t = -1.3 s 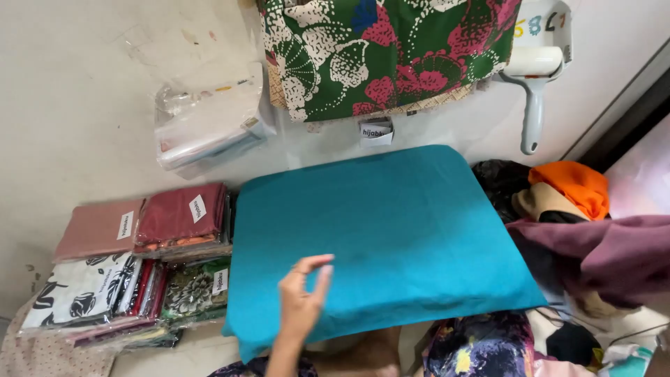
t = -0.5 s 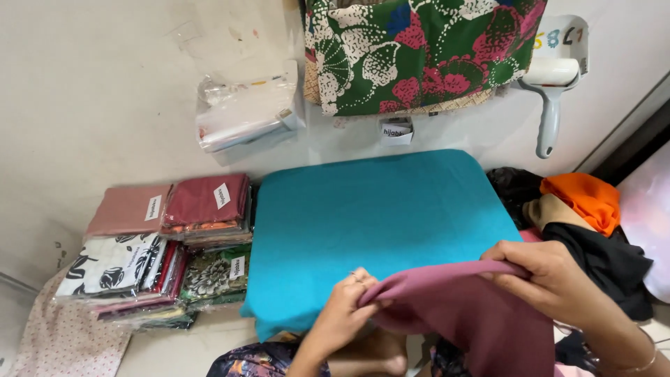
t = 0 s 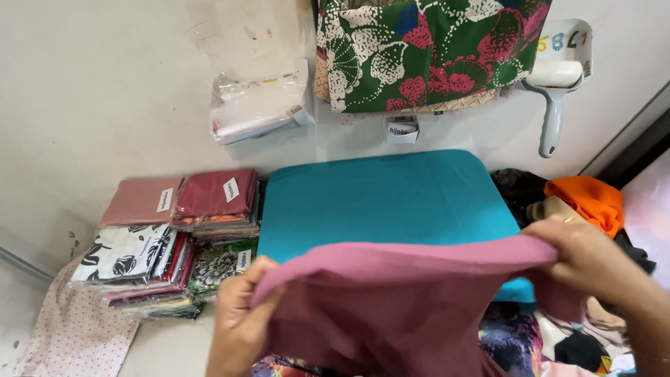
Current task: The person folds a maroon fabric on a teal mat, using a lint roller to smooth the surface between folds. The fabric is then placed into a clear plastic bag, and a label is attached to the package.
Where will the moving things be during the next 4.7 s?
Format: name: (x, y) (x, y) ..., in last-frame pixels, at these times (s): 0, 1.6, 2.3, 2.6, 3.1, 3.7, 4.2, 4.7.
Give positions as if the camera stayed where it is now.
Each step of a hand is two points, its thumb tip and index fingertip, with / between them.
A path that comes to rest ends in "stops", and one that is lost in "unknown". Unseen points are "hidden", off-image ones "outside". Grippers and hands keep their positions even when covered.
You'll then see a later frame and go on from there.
maroon fabric: (398, 298) (398, 240) (407, 282) (394, 261) (395, 252) (395, 253) (390, 251) (407, 251)
left hand: (281, 290)/(290, 294) (229, 359)/(243, 343) outside/(284, 366) (292, 261)/(279, 248) (286, 217)/(275, 215) (286, 212)/(281, 216) (289, 196)/(283, 198) (338, 234)/(344, 225)

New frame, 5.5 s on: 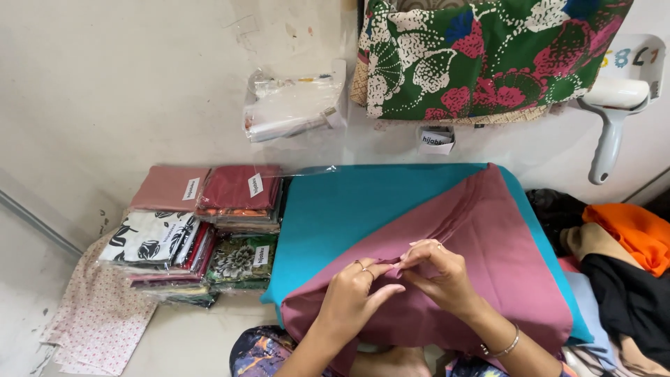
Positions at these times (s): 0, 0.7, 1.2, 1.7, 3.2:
maroon fabric: (455, 267) (431, 291) (425, 301) (454, 305) (450, 314)
left hand: (400, 288)/(391, 268) (340, 302)/(342, 296) (260, 287)/(259, 281) (340, 319)/(342, 321) (360, 363)/(364, 357)
right hand: (401, 276)/(406, 265) (435, 290)/(432, 282) (573, 288)/(565, 281) (576, 304)/(569, 297) (374, 329)/(369, 327)

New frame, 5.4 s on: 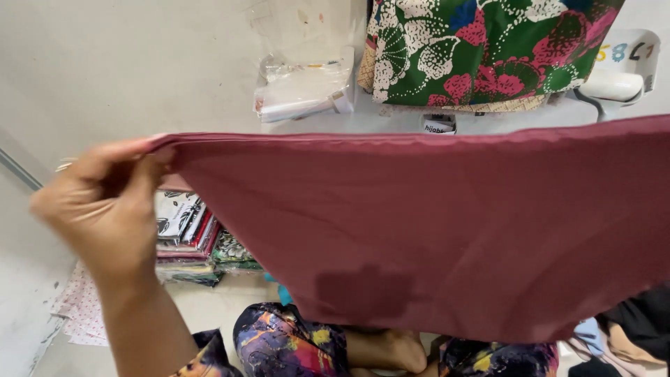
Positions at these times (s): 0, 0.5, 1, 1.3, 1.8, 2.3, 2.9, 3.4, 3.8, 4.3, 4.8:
maroon fabric: (440, 225) (410, 267) (463, 230) (446, 228) (425, 231) (421, 231) (419, 239) (426, 253) (429, 266) (428, 280) (421, 232)
left hand: (165, 137)/(155, 138) (72, 276)/(55, 238) (330, 175)/(300, 173) (342, 177)/(326, 169) (344, 190)/(328, 168) (329, 211)/(313, 188) (297, 299)/(277, 301) (299, 303)/(310, 301) (298, 304)/(303, 320) (280, 316)/(281, 320) (356, 249)/(347, 231)

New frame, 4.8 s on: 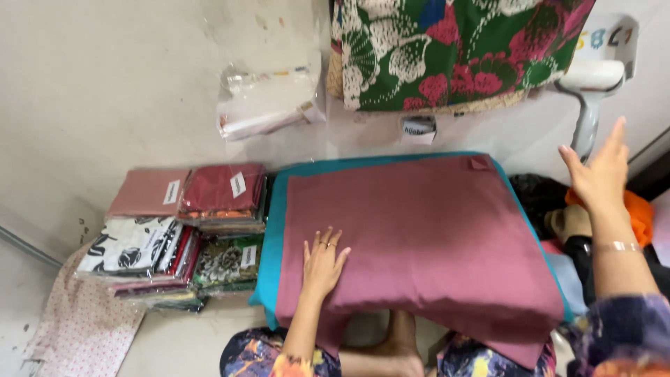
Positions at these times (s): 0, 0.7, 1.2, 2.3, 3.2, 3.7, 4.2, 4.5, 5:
lint roller with gray handle: (590, 101) (421, 228) (418, 195) (394, 172) (344, 233) (325, 207) (399, 174) (419, 195) (465, 195)
left hand: (347, 251)/(337, 233) (346, 240)/(334, 219) (345, 238)/(333, 218) (330, 228)/(318, 213) (302, 230)/(294, 213) (305, 227)/(296, 211) (344, 234)/(325, 215) stops
right hand: (565, 151)/(621, 123) (436, 253)/(434, 226) (421, 212)/(419, 197) (393, 184)/(391, 174) (352, 244)/(344, 232) (330, 222)/(325, 213) (400, 188)/(398, 179) (427, 205)/(423, 199) (471, 207)/(469, 196)

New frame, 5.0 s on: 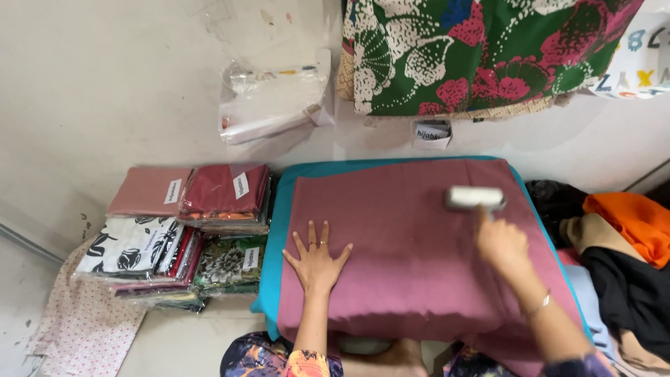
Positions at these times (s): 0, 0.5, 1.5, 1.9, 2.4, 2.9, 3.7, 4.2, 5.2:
lint roller with gray handle: (481, 212) (518, 225) (330, 250) (342, 213) (444, 182) (501, 193) outside (633, 108) (634, 107)
left hand: (350, 249)/(327, 225) (350, 249)/(323, 224) (285, 244)/(279, 224) (315, 240)/(306, 221) (343, 249)/(320, 226) (341, 249)/(316, 225) (340, 250)/(316, 225) (319, 242)/(299, 224) (294, 202)/(290, 200)
right hand: (486, 225)/(484, 212) (523, 251)/(522, 225) (352, 262)/(332, 251) (353, 231)/(342, 218) (443, 201)/(442, 186) (501, 212)/(502, 189) outside (661, 146)/(631, 136) (498, 205)/(513, 202)

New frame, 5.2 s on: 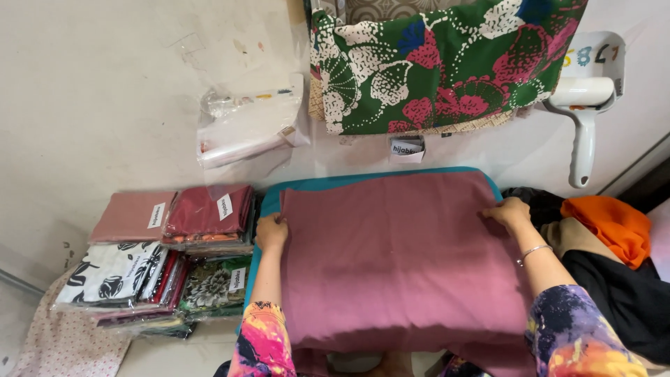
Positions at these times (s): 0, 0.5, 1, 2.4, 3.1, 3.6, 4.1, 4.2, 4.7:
maroon fabric: (398, 267) (405, 278) (416, 314) (420, 303) (397, 269) (393, 265) (399, 266) (396, 266) (400, 273)
left hand: (284, 220)/(280, 218) (273, 247)/(276, 236) (282, 298)/(286, 301) (204, 230)/(195, 217) (271, 207)/(271, 202) (278, 218)/(280, 212) (278, 278)/(267, 270) (277, 299)/(268, 296) (293, 339)/(287, 338)
right hand: (482, 214)/(496, 210) (523, 216)/(517, 210) (557, 290)/(546, 288) unknown

